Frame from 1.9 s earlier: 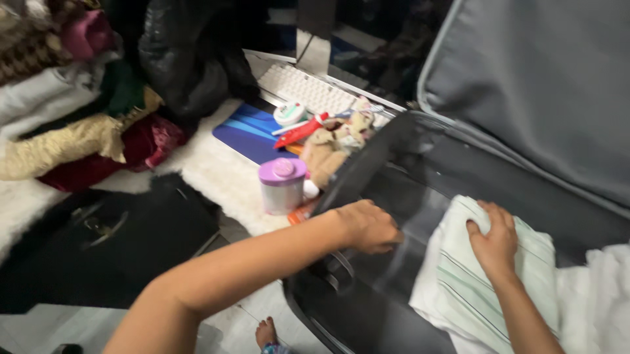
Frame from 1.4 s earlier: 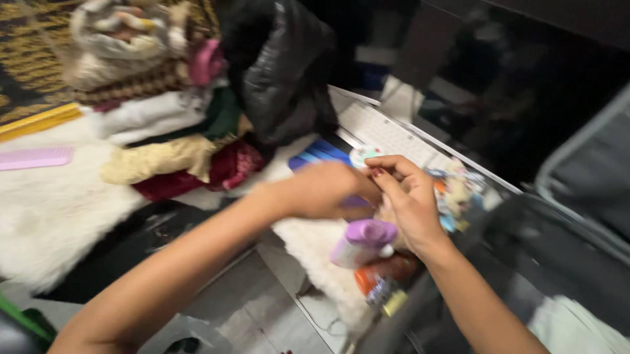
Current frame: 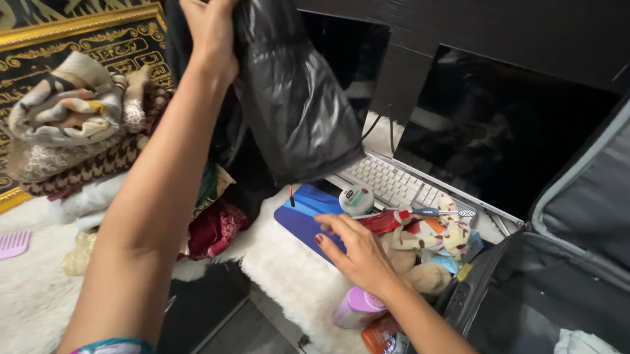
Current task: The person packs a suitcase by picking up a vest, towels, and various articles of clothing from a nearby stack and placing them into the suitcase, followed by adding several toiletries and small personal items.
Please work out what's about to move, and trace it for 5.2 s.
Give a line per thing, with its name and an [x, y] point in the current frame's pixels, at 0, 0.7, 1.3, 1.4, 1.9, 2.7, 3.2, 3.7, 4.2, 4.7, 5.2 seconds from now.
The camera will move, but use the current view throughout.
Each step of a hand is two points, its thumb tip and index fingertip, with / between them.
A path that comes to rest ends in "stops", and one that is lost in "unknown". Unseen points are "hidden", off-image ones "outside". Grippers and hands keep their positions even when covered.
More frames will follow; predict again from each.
black puffer vest: hidden [295, 141] [292, 170] [287, 166] [324, 125] [226, 186] outside outside outside outside outside
right hand: [319, 238]/[321, 215] [324, 128]/[354, 101] [303, 163]/[308, 143] [319, 146]/[320, 129] [404, 62]/[392, 58] [389, 156]/[323, 154] outside outside unknown

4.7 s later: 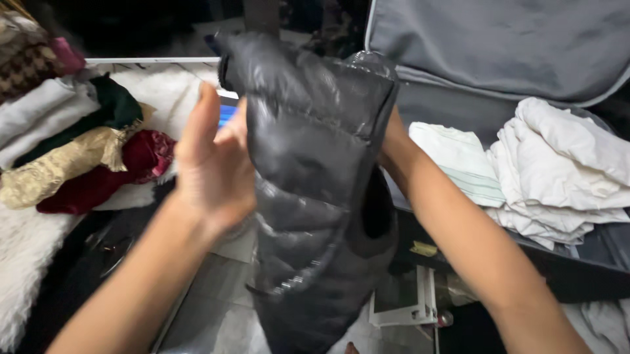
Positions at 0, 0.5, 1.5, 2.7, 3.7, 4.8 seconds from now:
black puffer vest: [315, 197] [302, 186] [285, 131] [255, 247] [229, 239] [116, 295]
left hand: [231, 118]/[279, 86] [270, 150]/[279, 134] [268, 73]/[248, 85] [224, 194]/[222, 182] [64, 198]/[80, 183] outside
right hand: [346, 90]/[345, 83] [338, 23]/[316, 25] [303, 41]/[280, 49] [263, 144]/[251, 160] [294, 184]/[257, 140] [248, 241]/[228, 239]

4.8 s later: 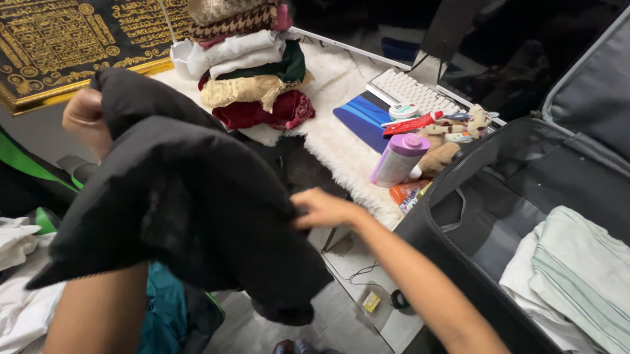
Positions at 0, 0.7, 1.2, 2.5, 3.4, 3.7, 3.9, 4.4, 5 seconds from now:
black puffer vest: [192, 202] [297, 154] [282, 168] [294, 162] [311, 147] [298, 157] [292, 166] [259, 120] [451, 68]
left hand: [106, 108]/[112, 105] [316, 194]/[291, 159] [301, 194]/[297, 173] [216, 90]/[228, 74] [358, 95]/[345, 94] [357, 74]/[341, 91] [333, 59]/[323, 53] [377, 16]/[372, 1] outside
right hand: [299, 225]/[286, 212] [361, 125]/[370, 107] [349, 157]/[342, 160] [401, 137]/[396, 121] [370, 96]/[321, 92] [367, 102]/[344, 81] [386, 126]/[357, 114] [284, 219]/[358, 172] [581, 7]/outside

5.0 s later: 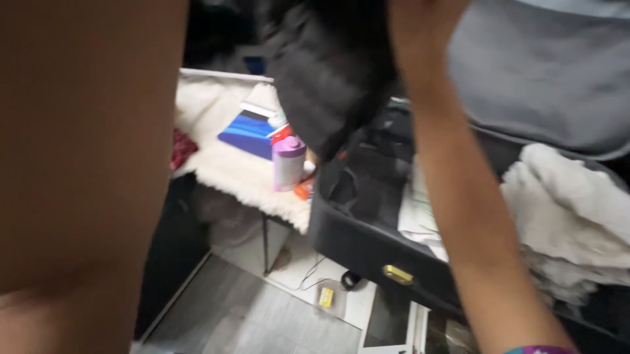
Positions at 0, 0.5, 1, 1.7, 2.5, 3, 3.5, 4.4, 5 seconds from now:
black puffer vest: [330, 59] [428, 113] [388, 165] [443, 208] [443, 206] [432, 188] [441, 209] [435, 193] [456, 178]
left hand: [292, 3]/outside [285, 76]/[301, 49] [310, 138]/[318, 115] [489, 275]/[486, 264] [448, 167]/[446, 158] [406, 185]/[403, 170] [408, 197]/[400, 174] [410, 183]/[427, 131] [415, 188]/[428, 140]
right hand: [399, 2]/outside [453, 179]/[459, 166] [417, 201]/[419, 180] [514, 272]/[500, 276] [496, 213]/[536, 215] [459, 180]/[484, 151] [464, 198]/[494, 186] [459, 206]/[463, 174] [472, 192]/[480, 143]

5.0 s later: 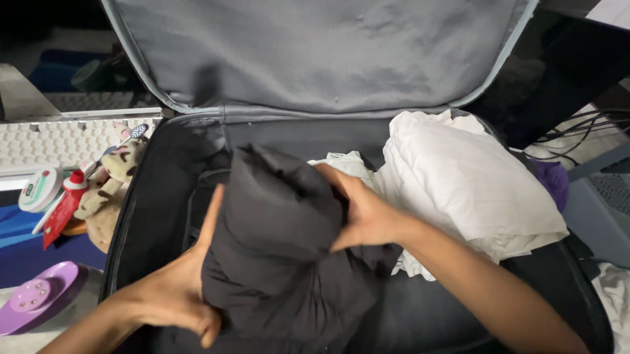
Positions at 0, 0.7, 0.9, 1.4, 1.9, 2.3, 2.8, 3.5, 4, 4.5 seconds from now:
black puffer vest: [290, 256] [325, 204] [326, 213] [347, 299] [342, 320] [343, 317] [345, 324] [317, 230] [311, 218] [265, 250]
folded green-striped towel bundle: [349, 172] [349, 172] [349, 172] [349, 172] [338, 205] [339, 205] [321, 192] [191, 213] [195, 205] [187, 207]
left hand: [228, 341]/[227, 196] [268, 156]/[252, 143] [282, 177]/[251, 158] [267, 222]/[266, 196] [319, 202]/[314, 219] [318, 209]/[306, 212] [295, 181]/[274, 166] [202, 183]/[174, 143] [195, 184]/[161, 148] [193, 184]/[162, 151]
right hand: [323, 257]/[302, 169] [307, 116]/[285, 81] [322, 139]/[295, 104] outside/[360, 342] outside/[354, 315] outside/[353, 310] outside/[359, 324] [331, 171]/[296, 126] [314, 164]/[296, 137] [306, 174]/[301, 143]

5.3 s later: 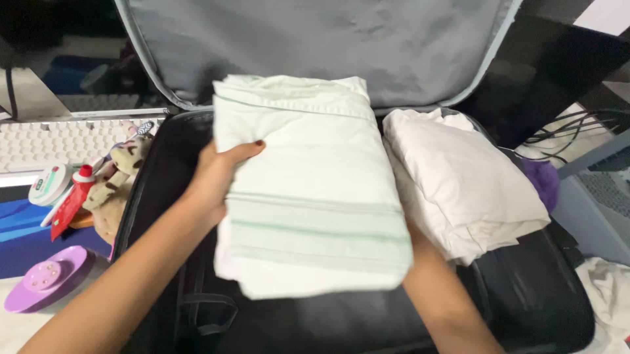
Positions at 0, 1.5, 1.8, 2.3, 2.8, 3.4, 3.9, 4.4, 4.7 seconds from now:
folded green-striped towel bundle: [307, 187] [345, 196] [358, 200] [340, 208] [341, 201] [343, 204] [350, 200] [342, 203] [336, 193]
left hand: [261, 144]/[258, 132] [298, 167]/[279, 155] [343, 181]/[325, 137] [367, 182]/[354, 144] [374, 224]/[365, 177] [360, 262]/[368, 227] [349, 268]/[366, 228] [306, 282]/[334, 242] [275, 274]/[289, 245]
right hand: [364, 129]/[347, 131] [387, 210]/[386, 191] [438, 175]/[427, 150] [341, 147]/[342, 141] [342, 148]/[342, 140] [322, 142]/[336, 139] [331, 136]/[344, 131] [318, 143]/[321, 129] [319, 145]/[324, 134]

